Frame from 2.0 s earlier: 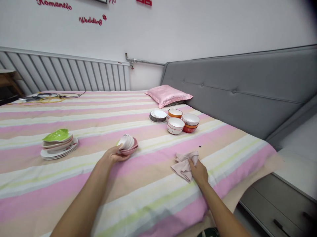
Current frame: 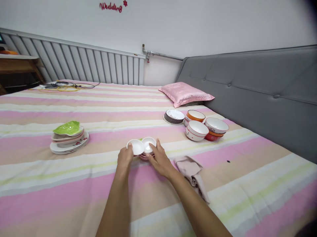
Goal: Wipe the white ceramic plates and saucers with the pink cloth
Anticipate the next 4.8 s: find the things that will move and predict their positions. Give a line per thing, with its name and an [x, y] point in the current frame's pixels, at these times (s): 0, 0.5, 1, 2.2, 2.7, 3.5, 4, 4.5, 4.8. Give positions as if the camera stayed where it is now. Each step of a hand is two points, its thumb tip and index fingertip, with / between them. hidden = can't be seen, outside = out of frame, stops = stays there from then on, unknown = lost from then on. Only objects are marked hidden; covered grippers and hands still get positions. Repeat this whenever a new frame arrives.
pink cloth: [192, 172] [192, 172] [208, 174] [249, 176] [247, 178] [245, 177] [235, 174] [225, 171] [229, 177]
small white saucer: hidden [135, 139] [183, 157] [200, 170] [200, 173] [192, 169] [189, 165] [188, 164] [193, 168]
right hand: [147, 154]/[150, 143] [183, 149]/[184, 140] [214, 157]/[212, 161] [212, 167]/[204, 161] [208, 170]/[204, 161] [212, 170]/[203, 161] [208, 172]/[199, 163] [236, 162]/[233, 157] [225, 164]/[221, 160]

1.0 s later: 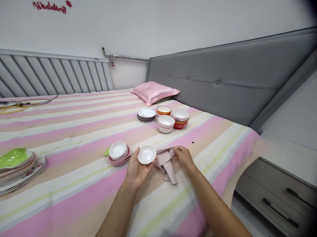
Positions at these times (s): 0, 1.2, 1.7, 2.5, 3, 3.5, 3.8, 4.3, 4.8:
pink cloth: [166, 163] [186, 155] [188, 157] [185, 156] [180, 156] [176, 156] [175, 161] [180, 155] [182, 157]
small white saucer: [147, 155] [161, 162] [160, 164] [155, 163] [152, 161] [150, 160] [155, 162] [159, 163] [162, 169]
left hand: [142, 148]/[149, 148] [157, 154]/[163, 150] [167, 161]/[166, 155] [163, 160]/[159, 154] [159, 158]/[156, 152] [158, 158]/[155, 152] [161, 163]/[160, 157] [165, 164]/[162, 155] [161, 170]/[162, 161]
right hand: [174, 147]/[174, 151] [168, 156]/[162, 153] [168, 159]/[165, 153] [170, 159]/[163, 153] [167, 161]/[160, 156] [187, 145]/[187, 142] [178, 150]/[176, 147] [166, 161]/[163, 163] [167, 161]/[162, 157]

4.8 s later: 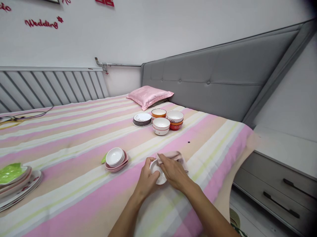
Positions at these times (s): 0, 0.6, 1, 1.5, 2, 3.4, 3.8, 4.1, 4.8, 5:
pink cloth: [175, 158] [180, 161] [178, 162] [184, 165] [183, 164] [185, 165] [187, 166] [186, 165] [165, 163] [165, 164]
small white saucer: [158, 172] [159, 164] [157, 174] [162, 160] [160, 165] [161, 163] [163, 159] [159, 161] stops
left hand: [158, 173]/[158, 163] [162, 165]/[160, 159] [158, 167]/[159, 168] [168, 171]/[158, 151] [159, 169]/[162, 158] [161, 170]/[158, 152] [162, 163]/[164, 155] [160, 165]/[162, 159] [158, 165]/[161, 158] [158, 164]/[160, 157]
right hand: [162, 164]/[158, 160] [165, 158]/[164, 160] [161, 165]/[160, 166] [167, 156]/[167, 161] [162, 160]/[164, 166] [163, 158]/[166, 164] [168, 155]/[169, 160] [164, 157]/[168, 161] [169, 154]/[170, 149] [167, 158]/[163, 150]

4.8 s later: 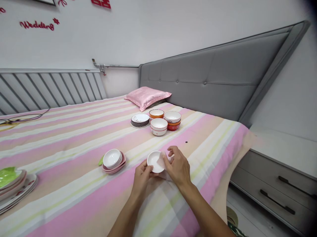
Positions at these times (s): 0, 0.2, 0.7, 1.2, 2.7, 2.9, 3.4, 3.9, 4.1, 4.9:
pink cloth: [162, 163] [161, 165] [165, 168] [184, 166] [185, 166] [169, 173] [185, 166] [169, 174] [185, 166] [167, 174]
small white saucer: [156, 162] [155, 162] [158, 161] [159, 166] [160, 168] [162, 163] [160, 170] [161, 165] [160, 169] [160, 164]
left hand: [155, 166]/[158, 159] [154, 165]/[157, 158] [156, 163]/[151, 152] [154, 164]/[155, 155] [157, 164]/[157, 157] [162, 167]/[157, 157] [157, 166]/[160, 159] [161, 168]/[160, 156] [158, 171]/[163, 159] [161, 167]/[157, 158]
right hand: [165, 155]/[167, 150] [163, 159]/[160, 151] [163, 158]/[164, 155] [163, 159]/[160, 156] [163, 160]/[162, 159] [166, 157]/[167, 156] [164, 161]/[161, 159] [166, 158]/[166, 156] [164, 161]/[162, 160] [165, 157]/[165, 159]

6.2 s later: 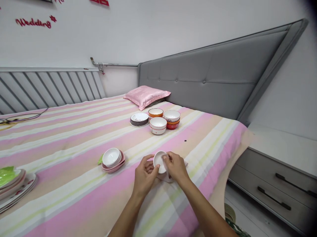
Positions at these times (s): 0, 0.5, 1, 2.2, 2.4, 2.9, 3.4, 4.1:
pink cloth: [167, 173] [180, 164] [166, 171] [167, 173] [167, 173] [182, 164] [167, 173] [183, 164]
small white saucer: [160, 162] [158, 164] [160, 161] [160, 162] [161, 161] [157, 170] [161, 161] [157, 169]
left hand: [160, 164]/[155, 156] [155, 163]/[156, 157] [159, 163]/[156, 154] [160, 165]/[156, 152] [161, 166]/[156, 151] [152, 162]/[156, 155] [161, 167]/[156, 153] [153, 166]/[158, 156]
right hand: [166, 156]/[164, 160] [163, 158]/[162, 161] [166, 154]/[165, 154] [165, 155]/[163, 160] [165, 155]/[164, 160] [159, 161]/[157, 164] [165, 155]/[163, 159] [161, 160]/[157, 162]

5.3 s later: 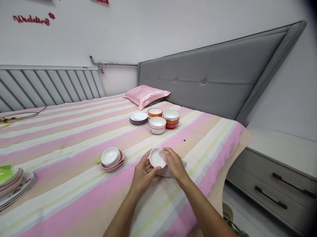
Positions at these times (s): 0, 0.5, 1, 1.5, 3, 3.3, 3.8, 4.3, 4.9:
pink cloth: [166, 170] [167, 170] [167, 171] [166, 168] [165, 170] [166, 173] [181, 162] [166, 169] [165, 170]
small white saucer: [158, 159] [159, 159] [160, 160] [160, 160] [159, 160] [156, 165] [154, 172] [162, 157] [161, 158]
left hand: [160, 166]/[152, 150] [161, 168]/[154, 150] [162, 169]/[155, 150] [162, 169]/[154, 150] [159, 167]/[155, 149] [152, 168]/[155, 152] [148, 169]/[156, 155] [159, 166]/[155, 151] [159, 165]/[155, 150]
right hand: [167, 152]/[161, 150] [166, 154]/[163, 152] [166, 156]/[166, 155] [165, 155]/[165, 153] [164, 155]/[161, 155] [162, 158]/[159, 160] [157, 163]/[153, 164] [166, 152]/[163, 152] [165, 153]/[161, 153]

